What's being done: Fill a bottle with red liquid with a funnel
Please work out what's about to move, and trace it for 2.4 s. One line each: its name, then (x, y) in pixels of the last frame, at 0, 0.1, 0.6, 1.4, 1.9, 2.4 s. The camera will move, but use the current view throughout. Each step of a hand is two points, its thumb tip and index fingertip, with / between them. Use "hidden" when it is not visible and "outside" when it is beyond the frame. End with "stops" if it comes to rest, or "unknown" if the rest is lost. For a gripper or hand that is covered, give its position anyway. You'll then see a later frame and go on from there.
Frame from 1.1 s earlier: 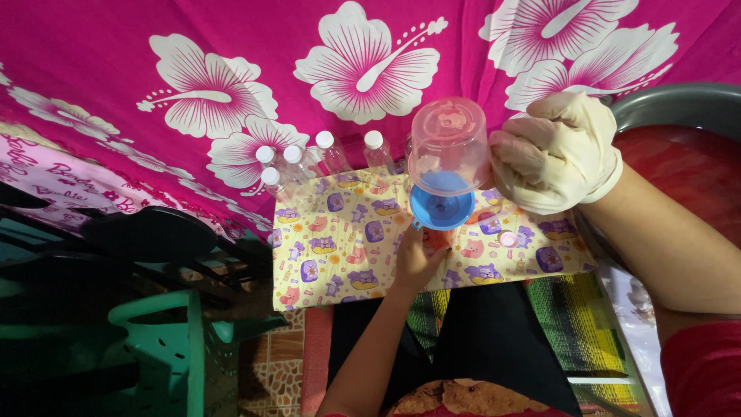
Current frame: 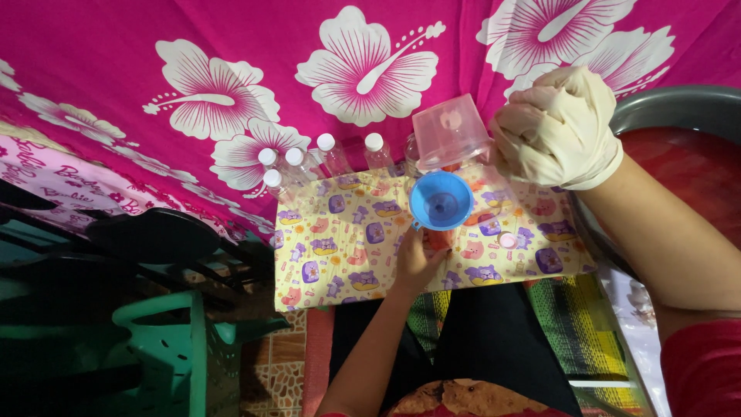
right hand: (491, 146)/(499, 133) (489, 144)/(498, 133) (484, 148)/(497, 140) (484, 153)/(493, 142) stops

